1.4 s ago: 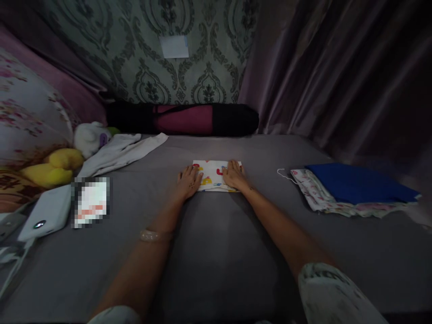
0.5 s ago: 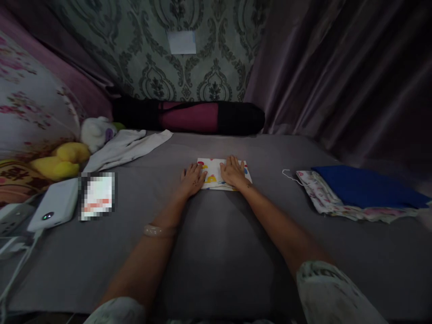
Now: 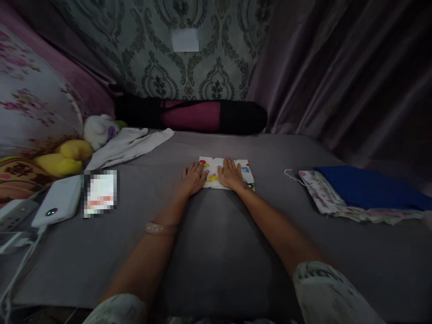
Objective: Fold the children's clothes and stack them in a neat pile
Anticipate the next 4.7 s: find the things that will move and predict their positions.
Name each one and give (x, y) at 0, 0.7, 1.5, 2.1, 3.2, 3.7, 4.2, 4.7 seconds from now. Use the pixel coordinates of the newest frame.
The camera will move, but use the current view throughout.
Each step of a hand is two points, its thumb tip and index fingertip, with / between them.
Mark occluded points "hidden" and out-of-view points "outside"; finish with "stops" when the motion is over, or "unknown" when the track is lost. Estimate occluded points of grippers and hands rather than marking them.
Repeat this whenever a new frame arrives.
left hand: (206, 171)/(204, 165) (198, 166)/(199, 163) (188, 168)/(192, 160) (186, 166)/(188, 158) (176, 155)/(182, 155) (188, 156)/(191, 156) (213, 175)/(212, 168) (212, 174)/(210, 165)
right hand: (219, 167)/(225, 160) (212, 167)/(217, 160) (204, 166)/(210, 159) (198, 164)/(203, 157) (190, 173)/(193, 163) (201, 164)/(204, 156) unknown

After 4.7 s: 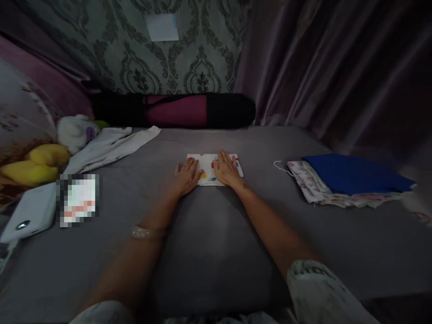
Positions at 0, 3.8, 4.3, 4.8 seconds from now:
white child's garment with colorful print: (213, 169) (364, 166) (356, 171) (343, 173)
left hand: (201, 171)/(199, 162) (327, 160)/(320, 160) (325, 167)/(319, 167) unknown

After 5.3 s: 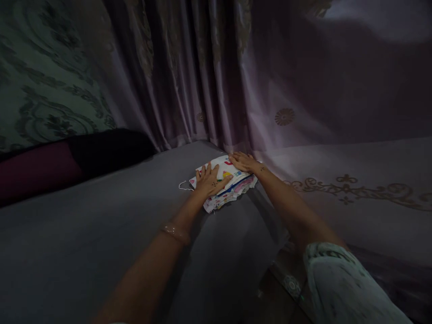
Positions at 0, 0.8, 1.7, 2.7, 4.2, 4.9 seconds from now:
white child's garment with colorful print: (224, 174) (221, 176) (228, 172) hidden hidden (204, 179)
white long-sleeved child's shirt: hidden outside outside outside outside (60, 228)
left hand: (232, 177)/(218, 166) (216, 186)/(205, 173) (64, 255)/(63, 244) (17, 274)/(4, 268) outside (22, 231)/(28, 238)
right hand: (229, 158)/(227, 156) (223, 158)/(224, 154) (213, 166)/(214, 162) (37, 275)/(37, 262) (24, 287)/(31, 269) (76, 225)/(74, 218)

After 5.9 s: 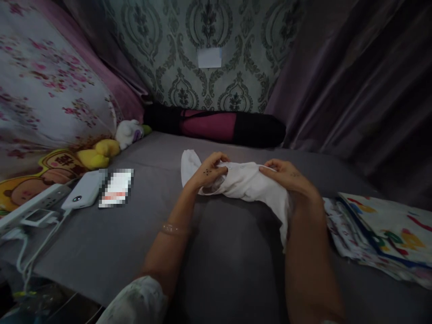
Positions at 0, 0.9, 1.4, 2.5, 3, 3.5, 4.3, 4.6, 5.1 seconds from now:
white long-sleeved child's shirt: (240, 182) (232, 185) (236, 181) (237, 183) (231, 167) (237, 153) (234, 138) (239, 141) (237, 146)
left hand: (224, 170)/(229, 163) (230, 166)/(231, 168) (213, 170)/(213, 168) (208, 149)/(206, 150) (195, 132)/(192, 134) (190, 83)/(185, 87) (194, 69)/(187, 72) (201, 71)/(193, 75) (199, 79)/(196, 84)
right hand: (259, 168)/(263, 171) (241, 172)/(239, 175) (251, 168)/(254, 173) (260, 174)/(258, 176) (283, 152)/(282, 155) (318, 94)/(306, 99) (304, 92)/(293, 98) (308, 97)/(298, 95) (306, 97)/(298, 97)

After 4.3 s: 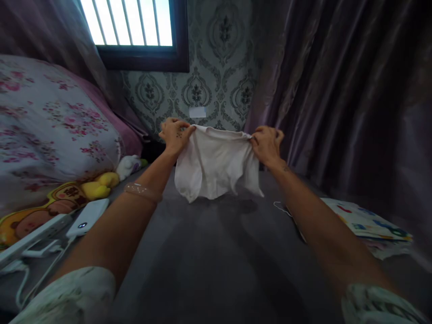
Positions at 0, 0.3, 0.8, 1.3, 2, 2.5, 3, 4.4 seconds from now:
white long-sleeved child's shirt: (219, 162) (222, 164) (221, 167) (222, 165) (221, 178) (215, 227) (215, 236) (212, 217)
left hand: (193, 126)/(188, 127) (197, 127)/(192, 128) (196, 131)/(194, 133) (194, 128)/(193, 130) (170, 127)/(170, 124) (192, 179)/(190, 183) unknown
right hand: (252, 137)/(249, 139) (255, 139)/(251, 138) (254, 139)/(252, 139) (255, 133)/(253, 132) (272, 135)/(270, 133) (236, 185)/(240, 187) (235, 190)/(236, 191) (226, 181)/(226, 180)

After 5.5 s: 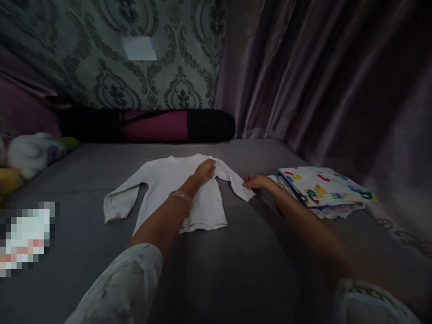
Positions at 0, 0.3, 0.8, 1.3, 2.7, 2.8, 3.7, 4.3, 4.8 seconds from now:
white long-sleeved child's shirt: (179, 191) (179, 191) (180, 192) (181, 191) (187, 193) (189, 194) (184, 195) stops
left hand: (214, 167)/(217, 163) (213, 167)/(215, 162) (215, 167)/(215, 161) (217, 169)/(216, 162) (196, 177)/(194, 168) (186, 181)/(184, 171) (121, 198)/(114, 199) (101, 207)/(112, 195) (101, 194)/(94, 192)
right hand: (243, 186)/(247, 189) (246, 179)/(246, 181) (255, 165)/(254, 165) (235, 164)/(234, 162) (216, 167)/(217, 159) (201, 167)/(204, 159) (189, 163)/(197, 156) (189, 163)/(197, 156) (165, 165)/(164, 160)

